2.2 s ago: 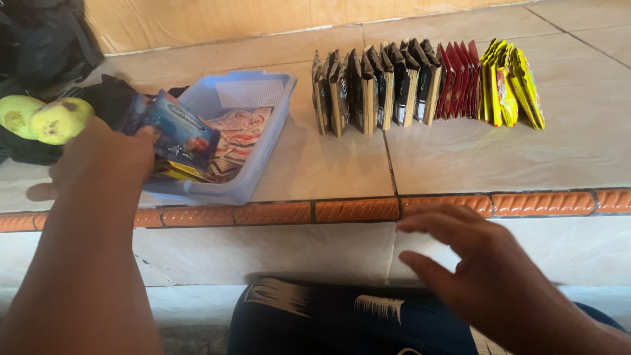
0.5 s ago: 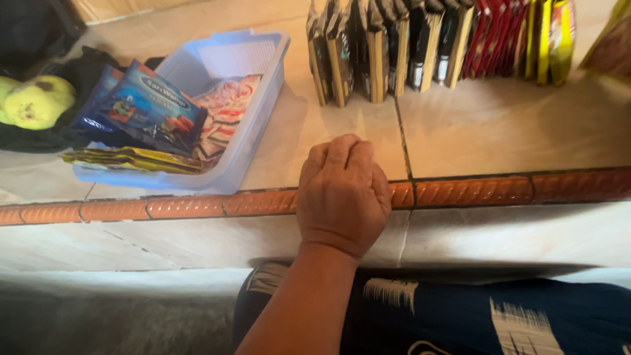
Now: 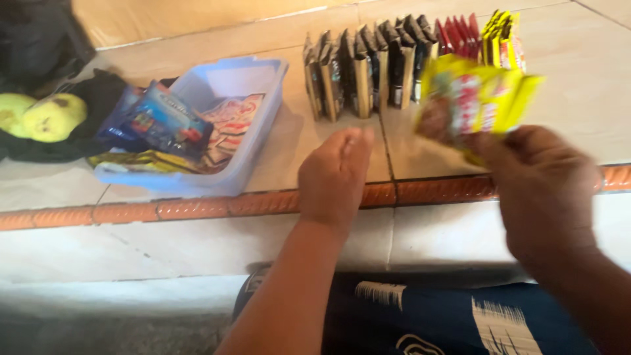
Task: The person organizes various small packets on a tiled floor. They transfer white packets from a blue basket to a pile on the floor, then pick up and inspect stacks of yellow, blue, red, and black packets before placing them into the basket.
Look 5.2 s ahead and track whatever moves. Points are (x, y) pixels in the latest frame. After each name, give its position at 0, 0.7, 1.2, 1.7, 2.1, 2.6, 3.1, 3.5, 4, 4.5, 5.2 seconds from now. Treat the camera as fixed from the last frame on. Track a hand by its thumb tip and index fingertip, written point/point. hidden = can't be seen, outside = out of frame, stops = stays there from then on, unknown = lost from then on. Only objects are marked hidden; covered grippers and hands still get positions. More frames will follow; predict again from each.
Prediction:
small stack of yellow packets: (475, 106) (414, 139) (437, 165) (459, 157) (454, 152) (428, 151) (418, 165) (173, 58) (226, 126) (223, 138) (223, 138)
thick stack of yellow packets: (503, 39) (503, 39) (503, 39) (503, 39) (503, 39) (503, 39) (503, 39) (503, 39) (503, 39) (503, 39) (509, 70)
left hand: (365, 138)/(361, 145) (424, 110)/(408, 98) (413, 136)/(416, 132) (390, 116)/(403, 129) (378, 116)/(392, 133) (377, 111)/(424, 129) (392, 175)/(391, 155) (178, 86)/(153, 82) (233, 151)/(209, 119) (377, 136)/(369, 104) (418, 143)/(402, 146)
right hand: (484, 137)/(479, 139) (449, 176)/(402, 168) (487, 155)/(453, 143) (530, 139)/(480, 138) (511, 143)/(500, 115) (423, 195)/(414, 154) (457, 176)/(438, 163) (426, 189)/(418, 171) (407, 222)/(399, 205) (476, 172)/(487, 151) (483, 96)/(498, 75)

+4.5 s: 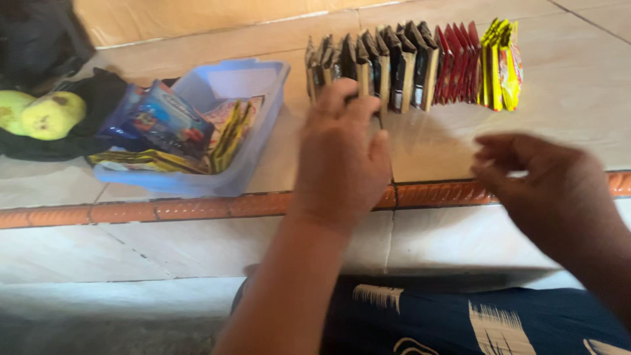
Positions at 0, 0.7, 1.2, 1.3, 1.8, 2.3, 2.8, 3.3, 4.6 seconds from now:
thick stack of yellow packets: (500, 65) (509, 69) (485, 101) (445, 122) (430, 140) (408, 158) (417, 160) (419, 163) (434, 177)
left hand: (380, 131)/(373, 99) (419, 139)/(403, 142) (467, 153)/(400, 99) (469, 155)/(417, 102) (408, 102)/(437, 114) (409, 157)/(371, 141) (371, 148)/(379, 138) (397, 155)/(394, 145) (414, 167)/(405, 150)
right hand: (477, 168)/(487, 148) (482, 95)/(497, 75) (486, 154)/(484, 135) (458, 172)/(452, 144) (438, 190)/(433, 161) (448, 163)/(430, 161) (499, 156)/(499, 129) (471, 160)/(470, 148) (474, 165)/(478, 157)

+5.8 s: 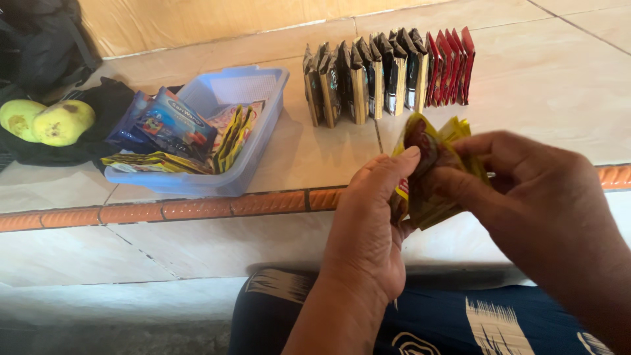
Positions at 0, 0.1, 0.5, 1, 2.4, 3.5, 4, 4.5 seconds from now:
thick stack of yellow packets: (434, 170) (434, 169) (417, 172) (419, 164) (228, 110) (199, 133) stops
stack of red packets: (449, 67) (449, 67) (449, 67) (449, 67) (449, 67) hidden (452, 85) (482, 86)
left hand: (405, 151)/(407, 158) (408, 147)/(410, 158) (413, 153)/(400, 169) (401, 148)/(378, 156) (235, 122)/(208, 124) (399, 142)/(398, 146) (398, 144)/(395, 148) (413, 146)/(393, 139)
right hand: (450, 175)/(453, 164) (454, 172)/(454, 158) (460, 154)/(464, 129) (441, 166)/(463, 137) (400, 195)/(400, 183) unknown

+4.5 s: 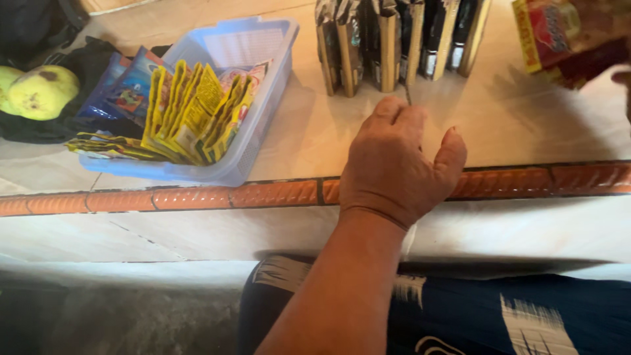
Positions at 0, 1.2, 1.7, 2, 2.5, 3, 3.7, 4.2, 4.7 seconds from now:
stack of red packets: (572, 37) (399, 144) (415, 143) (422, 132) (434, 124) (442, 126) (445, 118) (454, 133) (448, 135)
left hand: (451, 133)/(421, 120) (423, 131)/(399, 94) (445, 146)/(408, 105) (458, 144)/(418, 118) (452, 136)/(424, 113) (435, 121)/(417, 121) (448, 131)/(426, 113) unknown
right hand: (576, 22)/(582, 5) (440, 154)/(446, 131) (478, 126)/(444, 111) (480, 117)/(455, 108) (482, 111)/(472, 103) (500, 116)/(496, 108) (510, 107)/(494, 101) (498, 110)/(480, 109) (487, 113)/(484, 110)

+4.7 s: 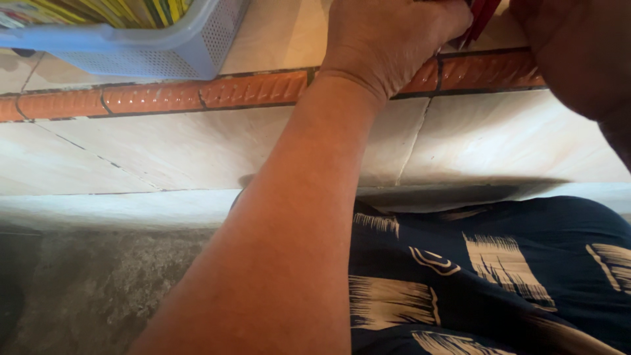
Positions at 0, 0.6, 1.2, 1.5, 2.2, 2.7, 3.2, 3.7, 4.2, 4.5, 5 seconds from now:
stack of red packets: (479, 16) (454, 8) outside outside outside outside outside outside outside outside outside
left hand: (463, 6)/(449, 15) (454, 24)/(445, 21) (457, 26)/outside (456, 26)/outside (444, 35)/outside (443, 33)/outside (439, 31)/outside (439, 35)/outside (446, 38)/outside (455, 32)/outside (469, 40)/outside
right hand: (521, 1)/(514, 3) outside outside outside outside outside outside outside outside outside outside

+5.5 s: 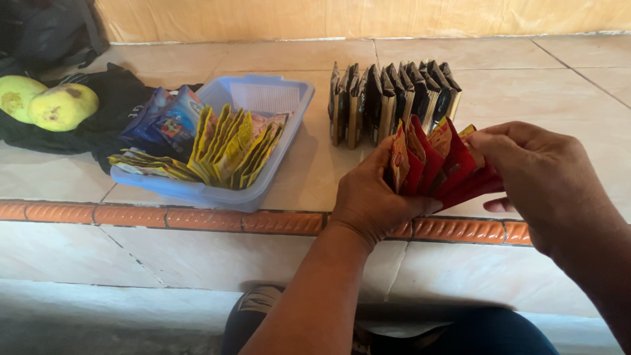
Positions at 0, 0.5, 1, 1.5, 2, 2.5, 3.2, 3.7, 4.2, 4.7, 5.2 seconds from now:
stack of red packets: (439, 164) (438, 164) (441, 166) (444, 168) (437, 165) (436, 167) (451, 157) (410, 109) (302, 75) (288, 67) (301, 90)
left hand: (442, 208)/(407, 134) (439, 210)/(408, 135) (445, 210)/(411, 136) (451, 210)/(416, 142) (452, 207)/(414, 141) (449, 188)/(416, 153) (467, 209)/(418, 139) (430, 126)/(381, 93) (294, 78)/(271, 52) (287, 88)/(249, 57) (304, 122)/(282, 98)
right hand: (482, 143)/(474, 151) (476, 141)/(473, 145) (474, 148)/(469, 146) (472, 157)/(468, 148) (453, 150)/(449, 161) (468, 149)/(454, 151) (456, 154)/(496, 137) (495, 85)/(446, 100) (433, 181)/(426, 175) (427, 214)/(427, 206) (430, 211)/(422, 204)

